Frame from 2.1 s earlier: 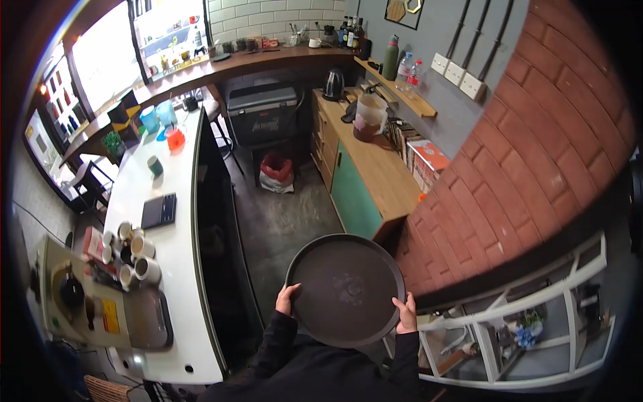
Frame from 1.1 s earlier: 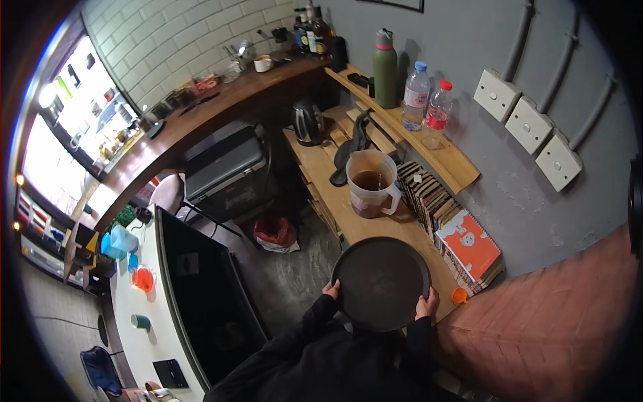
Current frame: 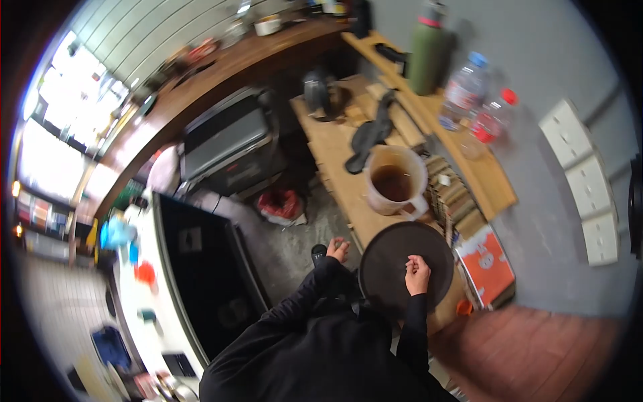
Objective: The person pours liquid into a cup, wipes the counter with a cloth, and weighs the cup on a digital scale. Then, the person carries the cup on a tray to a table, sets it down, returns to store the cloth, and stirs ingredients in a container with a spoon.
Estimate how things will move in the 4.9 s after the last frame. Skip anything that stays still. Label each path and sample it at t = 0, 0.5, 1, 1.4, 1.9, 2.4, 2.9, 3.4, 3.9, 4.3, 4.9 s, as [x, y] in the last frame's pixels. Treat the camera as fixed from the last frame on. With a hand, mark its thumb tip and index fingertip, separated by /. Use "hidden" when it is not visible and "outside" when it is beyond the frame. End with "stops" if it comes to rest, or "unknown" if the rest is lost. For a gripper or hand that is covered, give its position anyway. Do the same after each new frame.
teal cup with white interior: [148, 316] [148, 316] [148, 316] [148, 316] [148, 318] [146, 306] [148, 299] [147, 297] stops
left hand: [347, 241]/[343, 238] [237, 281]/[237, 277] [160, 325]/[159, 322] [151, 319]/[146, 330] [143, 308]/[140, 318] [141, 298]/[137, 307] [144, 289]/[139, 299] [143, 287]/[138, 297] stops
right hand: [410, 264]/[409, 258] [277, 253]/[275, 253] [174, 286]/[175, 286] [137, 268]/[135, 262] [129, 264]/[129, 260] [130, 265]/[129, 264] [132, 265]/[133, 261] [134, 267]/[137, 262] stops

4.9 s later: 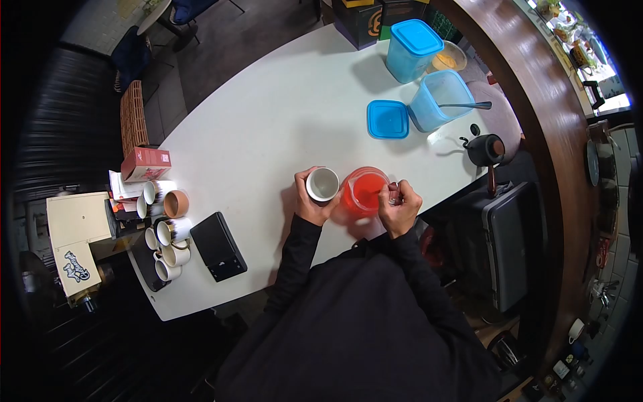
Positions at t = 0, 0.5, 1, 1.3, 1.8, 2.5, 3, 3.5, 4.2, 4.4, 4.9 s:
metal spoon: [383, 190] [383, 193] [383, 195] [384, 194] [382, 193] [387, 191] [381, 186] [374, 180] stops
right hand: [384, 186]/[393, 197] [388, 187]/[398, 201] [386, 190]/[394, 207] [386, 189]/[395, 207] [386, 187]/[394, 203] [391, 185]/[399, 200] [383, 180]/[396, 197] [378, 175]/[394, 192] [373, 176]/[389, 186] stops

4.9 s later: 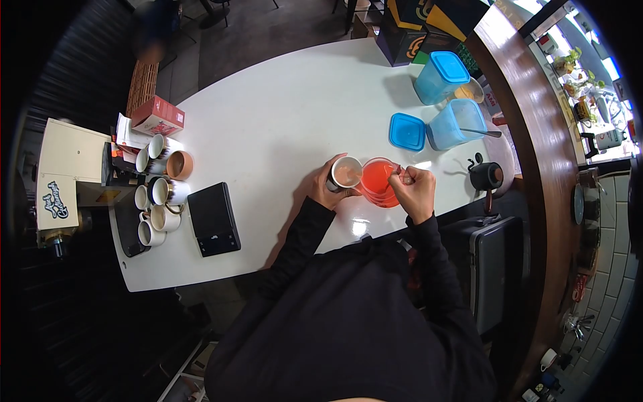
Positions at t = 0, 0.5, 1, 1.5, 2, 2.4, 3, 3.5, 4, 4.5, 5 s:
right hand: [393, 175]/[406, 186] [395, 173]/[407, 184] [401, 169]/[414, 182] [401, 168]/[414, 180] [399, 167]/[410, 179] [397, 167]/[407, 178] [395, 172]/[406, 179] [395, 172]/[407, 181] [394, 174]/[403, 180] [395, 174]/[405, 184] [406, 176]/[412, 193]

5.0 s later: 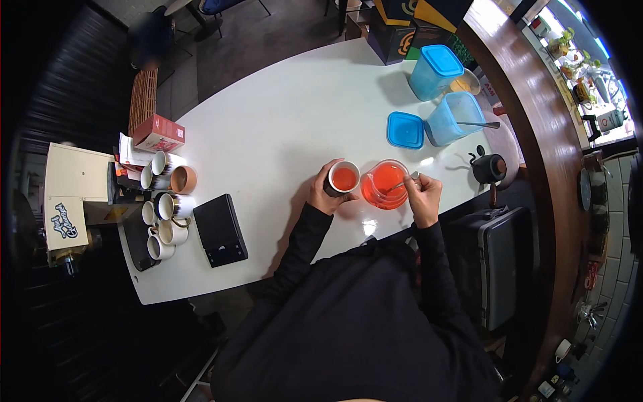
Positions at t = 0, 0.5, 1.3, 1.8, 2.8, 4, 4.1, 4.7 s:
teal cup with white interior: [343, 178] [323, 176] [333, 183] [335, 183] hidden [344, 180] stops
metal spoon: [403, 182] [415, 189] [414, 193] [417, 193] [427, 192] stops
left hand: [362, 198]/[340, 160] [339, 191]/[321, 159] [352, 201]/[329, 166] [353, 201]/[331, 165] unknown
right hand: [406, 176]/[413, 193] [418, 184]/[422, 200] [416, 189]/[420, 202] [421, 190]/[427, 196] [436, 195]/[437, 189] [436, 200]/[434, 200] stops

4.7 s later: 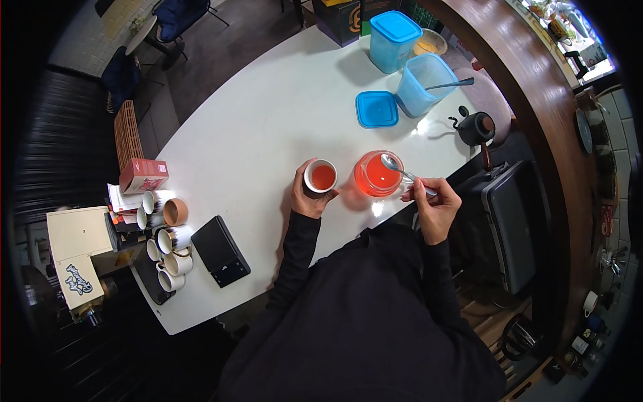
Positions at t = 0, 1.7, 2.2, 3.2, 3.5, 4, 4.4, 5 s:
teal cup with white interior: [320, 177] [322, 176] [322, 176] [320, 176] [320, 177] [321, 178] [320, 177] [302, 179]
metal spoon: [407, 174] [491, 287] [471, 299] [418, 199] [404, 175] [394, 170] stops
left hand: [342, 191]/[313, 160] [331, 215]/[296, 162] [326, 212]/[301, 173] [338, 189]/[320, 157] [338, 190]/[320, 159] [339, 188]/[319, 158] [340, 189]/[319, 158] [322, 189]/[299, 160]
right hand: [417, 181]/[417, 182] [505, 281]/[502, 276] [479, 324]/[477, 312] [441, 214]/[432, 207] [422, 179]/[414, 175] [400, 171]/[399, 166] [399, 171]/[400, 166] [402, 170]/[404, 165]

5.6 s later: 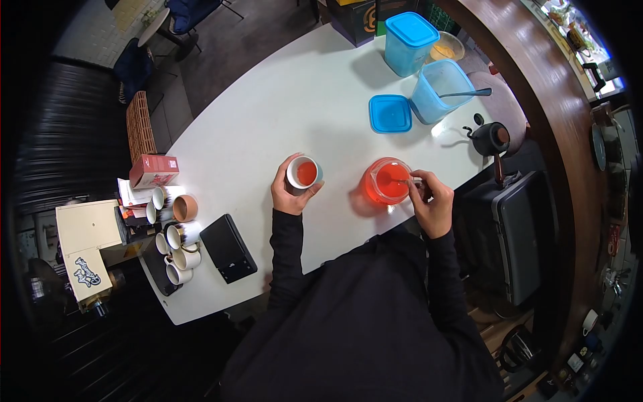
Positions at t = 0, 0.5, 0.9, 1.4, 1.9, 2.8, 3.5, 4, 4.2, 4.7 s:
dark gray and olive cloth: [476, 378] [476, 378] [476, 378] [476, 378] [476, 378] [456, 349] [336, 277] [339, 223] [346, 213] [354, 204]
left hand: [324, 183]/[299, 155] [310, 182]/[280, 152] [296, 216]/[294, 201] [451, 341]/[454, 340] [463, 365]/[464, 362] [444, 376]/[467, 362] [322, 282]/[319, 273] [314, 219]/[309, 213] [316, 208]/[312, 204] [328, 195]/[328, 191]
right hand: [410, 181]/[415, 175] [438, 187]/[441, 180] [465, 260]/[459, 258] [457, 370]/[460, 365] [458, 369]/[454, 368] [472, 377]/[480, 371] [352, 300]/[349, 275] [322, 231]/[324, 207] [323, 221]/[327, 193] [334, 203]/[339, 174]

